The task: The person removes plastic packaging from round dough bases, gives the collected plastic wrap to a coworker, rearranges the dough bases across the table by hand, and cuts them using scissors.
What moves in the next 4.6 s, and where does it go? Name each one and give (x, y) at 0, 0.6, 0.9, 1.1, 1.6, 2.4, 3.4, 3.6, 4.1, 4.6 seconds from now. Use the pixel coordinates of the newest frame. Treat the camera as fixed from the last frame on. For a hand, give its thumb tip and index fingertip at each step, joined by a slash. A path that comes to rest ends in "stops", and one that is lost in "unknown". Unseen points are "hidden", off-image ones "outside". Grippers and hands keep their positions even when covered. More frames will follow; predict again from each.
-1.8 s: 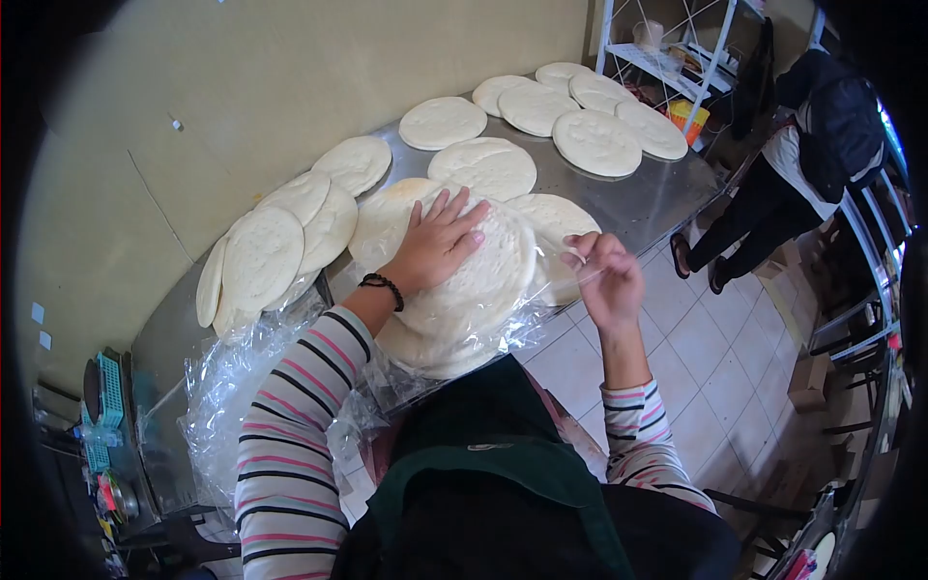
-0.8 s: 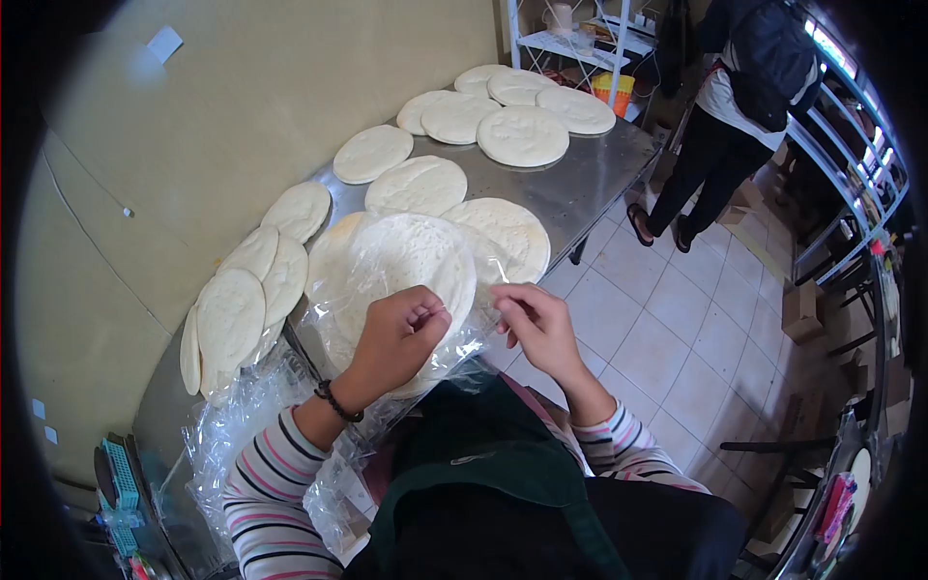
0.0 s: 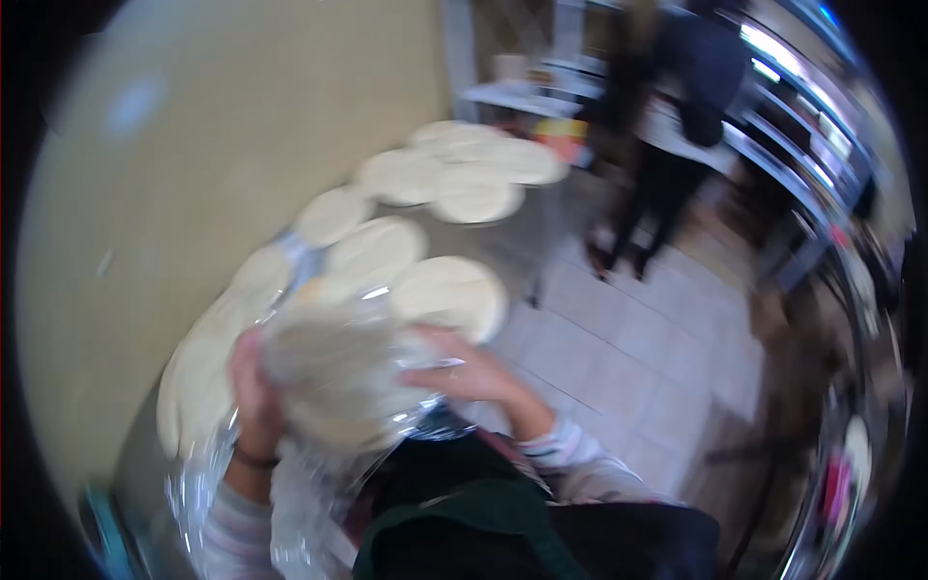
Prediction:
round dough base: (336, 370) (322, 280) (155, 341) (178, 377) stops
round dough base: hidden (349, 416) (349, 416) (349, 416) (349, 416) (370, 372) (366, 368) (358, 363) (370, 372) (377, 375)
clear plastic wrapper: (348, 370) (232, 514) (244, 520) (249, 513) hidden hidden hidden hidden hidden hidden
clear plastic wrapper: hidden (295, 460) (295, 460) (295, 460) (295, 460) (352, 369) (398, 348) (393, 342) (374, 360) (386, 363)
bundle of clear plastic wrap: (225, 500) (225, 500) (225, 500) (230, 535) (255, 502) (240, 498) stops
left hand: (255, 337)/(279, 333) (158, 506)/(172, 513) (166, 522)/(180, 534) (174, 520)/(175, 527) (246, 533)/(227, 515) (367, 355)/(340, 318) (387, 360)/(363, 329) (434, 367)/(416, 372) (377, 380)/(365, 373) (316, 385)/(302, 380)
right hand: (401, 385)/(392, 339) (318, 330)/(314, 280) (182, 486)/(134, 465) (280, 541)/(228, 513) (271, 442)/(242, 421) (383, 266)/(378, 270) (473, 327)/(470, 309) (471, 327)/(466, 306) (430, 328)/(428, 325) (460, 333)/(459, 335)

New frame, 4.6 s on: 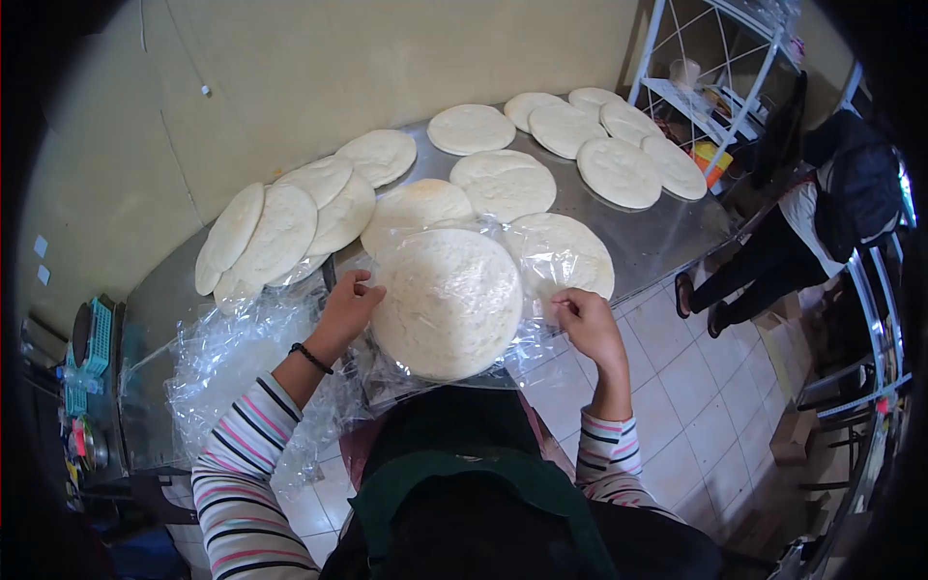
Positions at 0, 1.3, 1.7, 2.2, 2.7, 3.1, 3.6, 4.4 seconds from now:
round dough base: (447, 304) (388, 167) (250, 234) stops
round dough base: hidden (459, 295) (459, 295) (459, 295) (451, 308) (454, 315) (454, 310) (455, 299)
clear plastic wrapper: (476, 302) (221, 381) (252, 389) hidden hidden hidden hidden hidden
clear plastic wrapper: hidden hidden (463, 287) (463, 287) (466, 300) (468, 313) (473, 308) (483, 304)
bundle of clear plastic wrap: (246, 370) (246, 370) (281, 392) (271, 386) (238, 377) stops
left hand: (383, 290)/(369, 278) (151, 387)/(152, 389) (164, 413)/(161, 413) (237, 429)/(223, 402) (426, 310)/(415, 263) (449, 300)/(441, 251) unknown
right hand: (555, 303)/(552, 304) (346, 210)/(355, 176) (262, 426)/(219, 389) (333, 321)/(317, 286) (473, 215)/(472, 215) (506, 242)/(506, 238) (542, 283)/(542, 274) (578, 319)/(586, 308)

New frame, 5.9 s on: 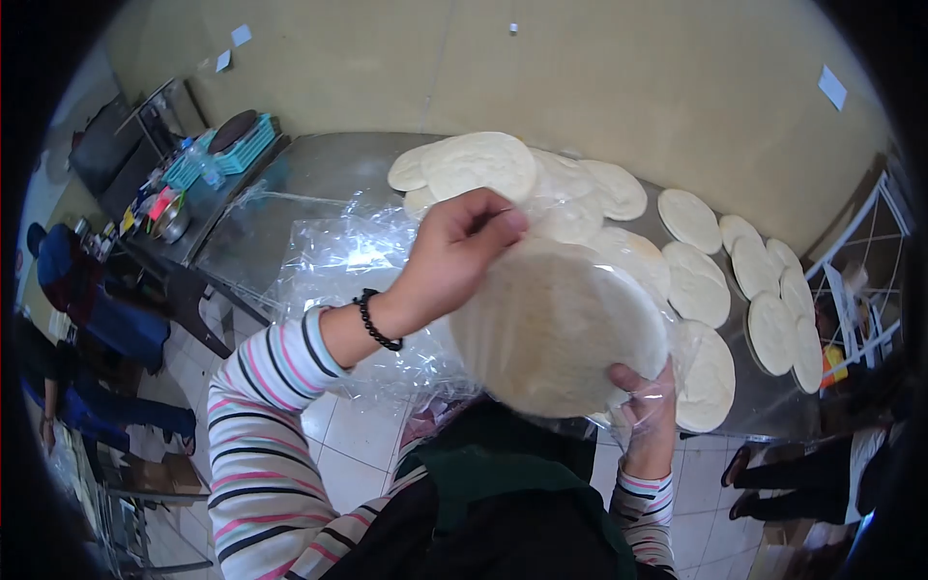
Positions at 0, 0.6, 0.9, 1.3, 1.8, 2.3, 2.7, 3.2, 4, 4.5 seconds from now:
round dough base: (558, 329) (606, 147) (469, 165) stops
round dough base with browned edge: hidden (624, 355) (624, 355) (624, 355) (624, 355) (624, 355) (624, 355) (630, 363) (632, 366) (643, 362)
clear plastic wrapper: (558, 319) (384, 288) (359, 294) (401, 297) hidden hidden hidden hidden hidden hidden
clear plastic wrapper: hidden (628, 352) (628, 352) (628, 352) (628, 352) (628, 352) (628, 352) (644, 366) (660, 388) (662, 375)
bundle of clear plastic wrap: (355, 283) (355, 283) (410, 324) (409, 319) (398, 303) (401, 292) (394, 298) stops
left hand: (524, 228)/(525, 232) (294, 236)/(303, 251) (280, 242)/(289, 257) (318, 305)/(308, 270) (334, 293)/(322, 284) (320, 328)/(329, 292) (453, 317)/(486, 276) (640, 351)/(655, 313) (643, 351)/(660, 308) (679, 400)/(669, 398)
right hand: (608, 373)/(618, 331) (578, 182)/(599, 147) (376, 330)/(360, 257) (388, 346)/(378, 273) (385, 346)/(378, 276) (376, 333)/(376, 284) (686, 305)/(693, 293) (735, 352)/(726, 350) (705, 419)/(711, 416) (692, 432)/(705, 420)

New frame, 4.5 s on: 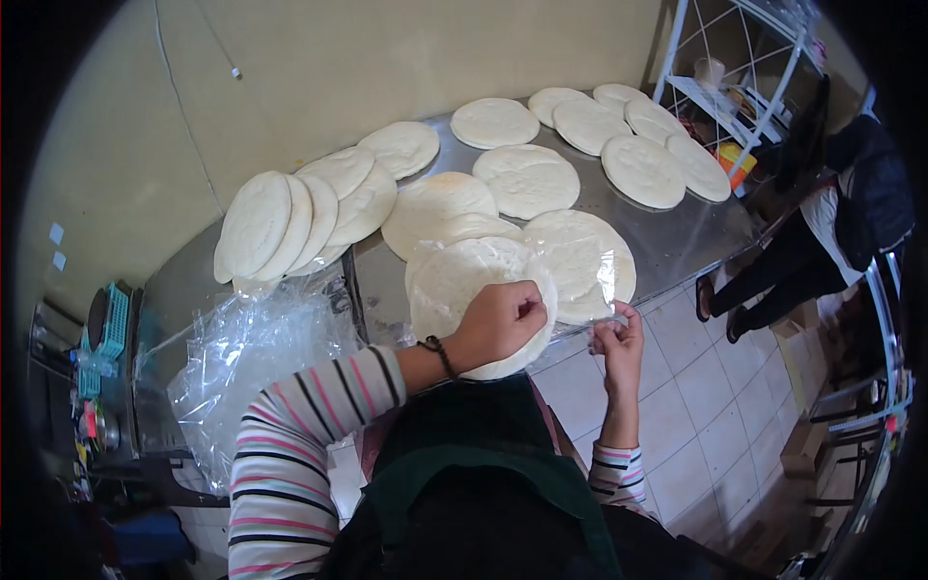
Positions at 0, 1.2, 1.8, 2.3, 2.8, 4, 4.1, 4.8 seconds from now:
round dough base with browned edge: (478, 302) (454, 401) (373, 398) (188, 230) (220, 284) stops
clear plastic wrapper: (529, 290) (480, 380) (321, 410) (261, 394) hidden hidden hidden hidden
bundle of clear plastic wrap: (258, 370) (258, 370) (258, 370) (258, 370) (257, 412) (217, 487) (216, 419) (841, 267)
left hand: (544, 313)/(535, 316) (385, 430)/(395, 391) (214, 440)/(227, 438) (180, 434)/(188, 438) (257, 480)/(238, 484) (271, 454)/(278, 439) (266, 428)/(274, 409) (338, 339)/(326, 310)
right hand: (599, 324)/(607, 304) (549, 403)/(554, 354) (428, 402)/(416, 345) (206, 299)/(169, 248) (260, 377)/(217, 327) (279, 460)/(216, 402) (305, 455)/(238, 390) (849, 324)/(847, 318)

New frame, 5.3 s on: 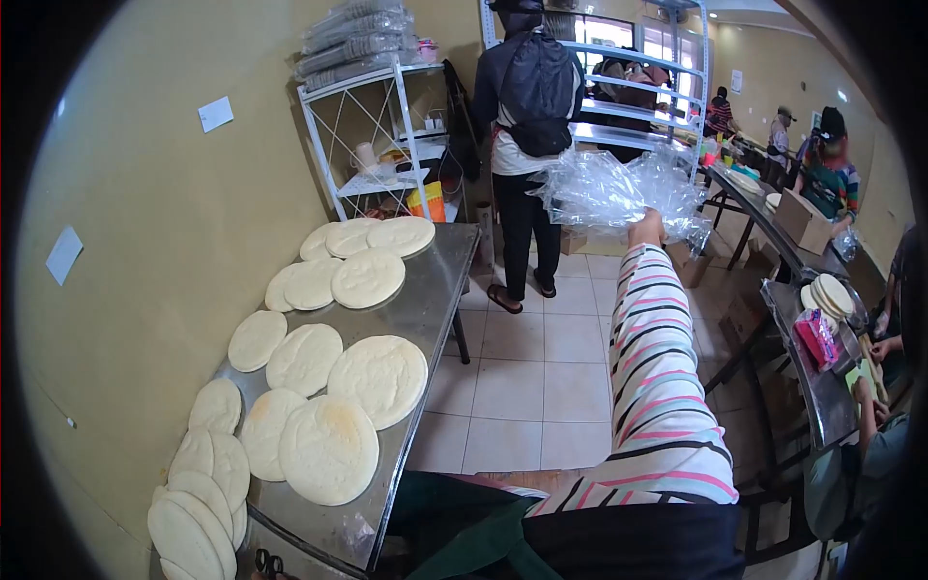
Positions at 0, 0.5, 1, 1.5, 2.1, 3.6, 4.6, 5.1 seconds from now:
round dough base: (183, 542) (183, 542) (183, 542) (183, 542) (183, 542) (183, 542) (187, 545) outside
bundle of clear plastic wrap: (621, 191) (614, 165) (601, 169) (566, 171) (540, 145) hidden hidden hidden
left hand: (281, 575)/(254, 570) (351, 503)/(307, 464) (363, 502)/(323, 459) (357, 499)/(319, 459) (341, 489)/(319, 459) outside outside unknown
right hand: (648, 206)/(647, 222) (639, 173)/(640, 192) (625, 173)/(625, 185) (591, 171)/(594, 187) (580, 160)/(570, 161) (328, 462)/(312, 443) (332, 458)/(322, 444) unknown

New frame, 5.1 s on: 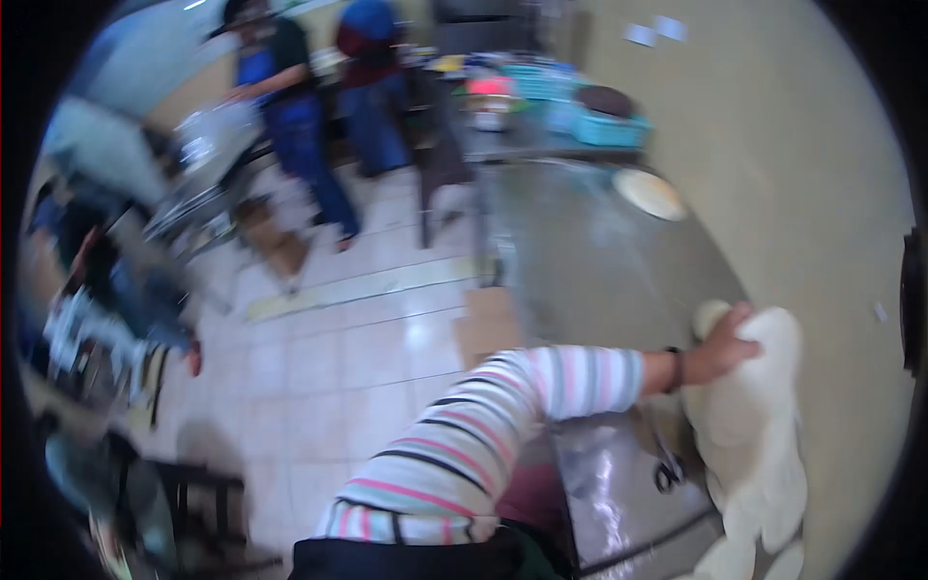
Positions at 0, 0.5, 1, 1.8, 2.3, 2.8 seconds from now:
round dough base: hidden hidden (741, 393) (745, 406) (555, 204) (517, 165)
round dough base: (677, 282) (596, 188) (596, 175) stops

